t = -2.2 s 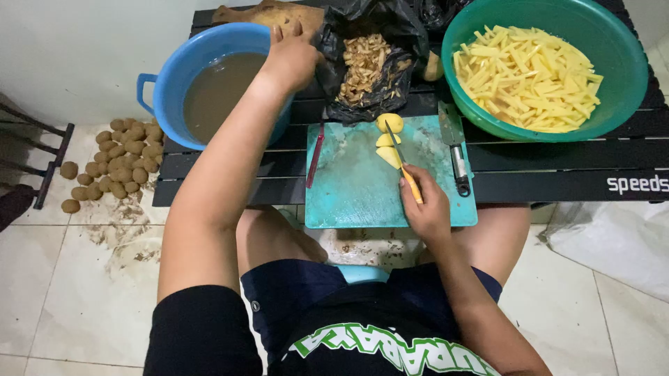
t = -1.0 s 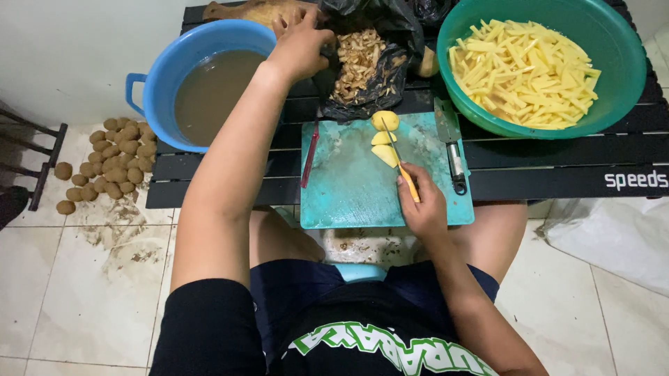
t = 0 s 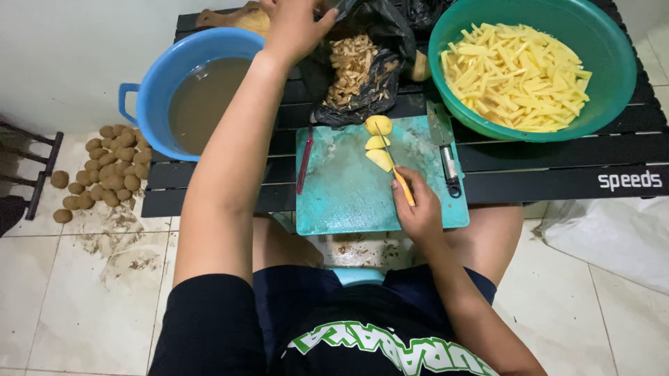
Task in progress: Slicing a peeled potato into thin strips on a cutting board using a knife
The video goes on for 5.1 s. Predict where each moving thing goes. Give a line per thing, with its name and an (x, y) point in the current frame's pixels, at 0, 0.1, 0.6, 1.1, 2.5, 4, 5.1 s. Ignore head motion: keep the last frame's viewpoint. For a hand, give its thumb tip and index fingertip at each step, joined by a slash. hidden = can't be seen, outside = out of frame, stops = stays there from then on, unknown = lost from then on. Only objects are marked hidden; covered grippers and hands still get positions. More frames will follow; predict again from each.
small knife with orange handle: (394, 167) (394, 166) (394, 167) (394, 166) (409, 165) (382, 212) (377, 226)
larger peeled potato slice: (378, 159) (378, 159) (378, 159) (378, 159) (378, 159) (351, 190) (348, 192)
black plastic bag of potato peels: (358, 63) (358, 62) (359, 63) (359, 63) (346, 94) stops
left hand: (332, 13)/(325, 13) (338, 16)/(333, 20) (335, 45)/(328, 36) (327, 35)/(339, 45) (325, 54)/(342, 30) (356, 200)/(355, 178) (356, 203)/(351, 186)
right hand: (396, 185)/(396, 171) (396, 185)/(397, 170) (397, 185)/(398, 170) (398, 184)/(397, 170) (406, 180)/(409, 166) (385, 231)/(388, 215) (381, 241)/(381, 230)

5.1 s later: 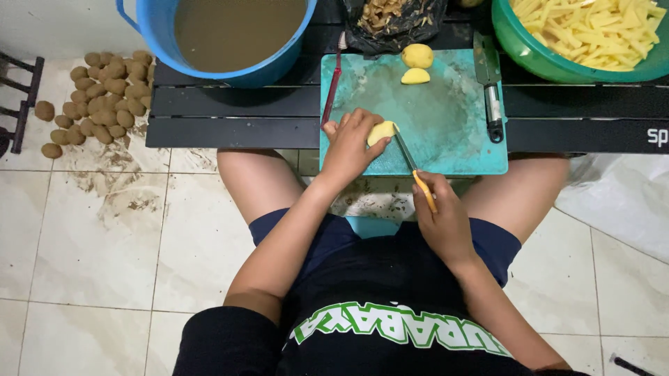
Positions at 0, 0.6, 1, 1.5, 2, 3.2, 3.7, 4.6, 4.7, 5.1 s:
small knife with orange handle: (413, 168) (409, 166) (407, 167) (405, 160) (405, 159) (425, 170) (437, 163) (417, 65) (419, 65) (421, 60)
right hand: (418, 184)/(417, 173) (409, 181)/(412, 169) (407, 185)/(411, 172) (403, 175)/(406, 165) (406, 174)/(407, 164) (432, 181)/(430, 170) (444, 179)/(443, 167) (427, 69)/(428, 60) (431, 70)/(430, 61) (425, 72)/(429, 59)

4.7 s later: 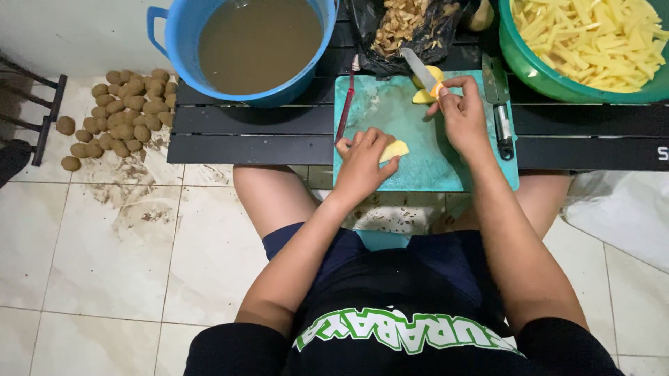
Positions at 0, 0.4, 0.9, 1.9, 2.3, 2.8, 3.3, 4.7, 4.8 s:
small knife with orange handle: (433, 86) (435, 81) (459, 101) (450, 141) (450, 143) (449, 142) (444, 144) (415, 136) (418, 139)
larger peeled potato slice: (394, 150) (394, 149) (393, 151) (388, 153) (397, 147) (389, 135) (393, 135) stops
right hand: (444, 91)/(443, 82) (439, 93)/(443, 81) (457, 120)/(466, 104) (447, 160)/(456, 149) (451, 160)/(457, 147) (450, 160)/(457, 147) (452, 154)/(452, 142) (422, 152)/(417, 145) (426, 155)/(422, 148)

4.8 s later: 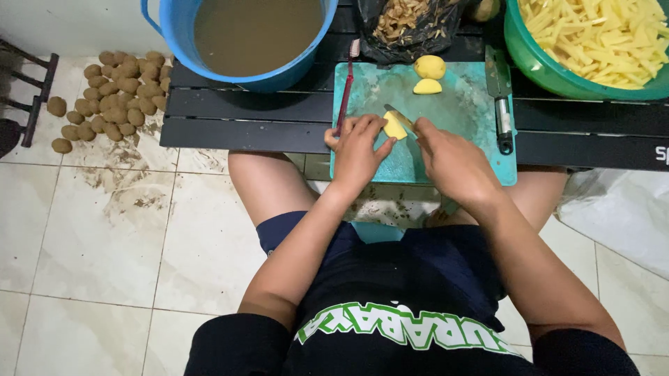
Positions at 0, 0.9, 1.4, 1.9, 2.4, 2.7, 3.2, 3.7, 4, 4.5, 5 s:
small knife with orange handle: (415, 128) (441, 167) (420, 142) (407, 132) (436, 169) (439, 151) (410, 137) (415, 147) (431, 166) (422, 142) (408, 139)
right hand: (423, 145)/(419, 138) (444, 183)/(443, 174) (422, 156)/(422, 146) (412, 147)/(410, 140) (445, 189)/(443, 186) (446, 165)/(441, 154) (416, 152)/(412, 147) (422, 164)/(422, 164) (440, 185)/(438, 183) (426, 159)/(423, 146) (417, 159)/(412, 155)

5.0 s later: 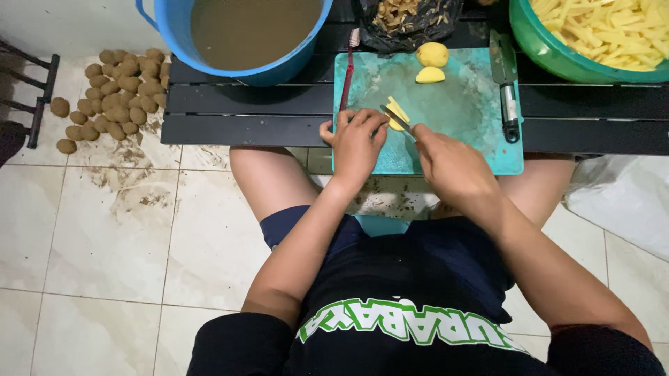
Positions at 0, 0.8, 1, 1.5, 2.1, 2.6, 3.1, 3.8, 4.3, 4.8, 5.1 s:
small knife with orange handle: (411, 129) (440, 166) (462, 149) (459, 119) (447, 120) (453, 123) (600, 49) (645, 34) (663, 1) (626, 24) (611, 23)
larger peeled potato slice: (396, 116) (396, 115) (396, 115) (396, 115) (395, 115) (402, 111) (553, 20) hidden hidden hidden hidden
left hand: (385, 124)/(385, 124) (383, 127)/(385, 127) (383, 127)/(386, 126) (379, 125)/(383, 129) (379, 125)/(386, 124) (382, 123)/(391, 115) (539, 27)/(556, 3) outside (420, 60)/(428, 51) (405, 81)/(412, 73) (398, 89)/(405, 82)
right hand: (421, 150)/(416, 146) (445, 184)/(443, 173) (473, 159)/(468, 148) (470, 119)/(462, 118) (458, 119)/(448, 118) (466, 124)/(456, 120) (617, 52)/(614, 43) (651, 43)/(649, 35) (668, 2)/(668, 3) (628, 26)/(629, 18) (618, 27)/(618, 22)

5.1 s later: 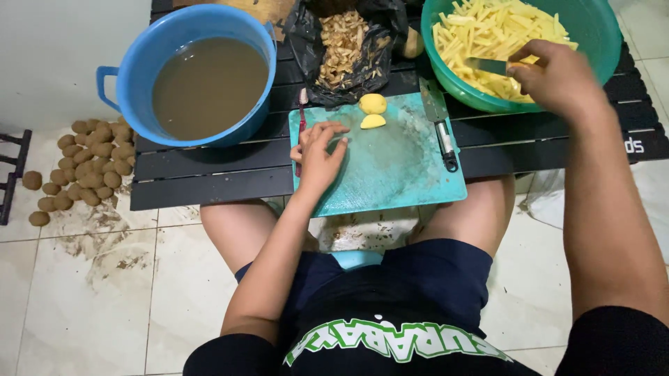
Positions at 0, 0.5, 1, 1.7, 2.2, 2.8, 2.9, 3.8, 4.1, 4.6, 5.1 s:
small knife with orange handle: (507, 68) (522, 65) (501, 62) (405, 155) (405, 154) (392, 156) (392, 156) (400, 152) (404, 156) (373, 185) (369, 192)
smaller peeled potato slice: (372, 121) (372, 121) (367, 116) (354, 160) (350, 157) hidden hidden (287, 91) (353, 157) (358, 162) (357, 163)
left hand: (343, 139)/(348, 132) (350, 134)/(354, 124) (373, 118)/(367, 119) (345, 158)/(344, 147) (354, 164)/(353, 152) (220, 99)/(218, 90) (223, 103)/(217, 101) (278, 89)/(275, 86) (349, 153)/(349, 150) (353, 173)/(347, 168) (351, 173)/(347, 170)
right hand: (512, 71)/(512, 67) (521, 64)/(524, 60) (508, 73)/(511, 59) (416, 163)/(406, 143) (411, 164)/(411, 147) (400, 169)/(402, 155) (399, 169)/(401, 155) (408, 163)/(409, 152) (413, 172)/(418, 154) (379, 202)/(377, 187) (376, 207)/(373, 195)

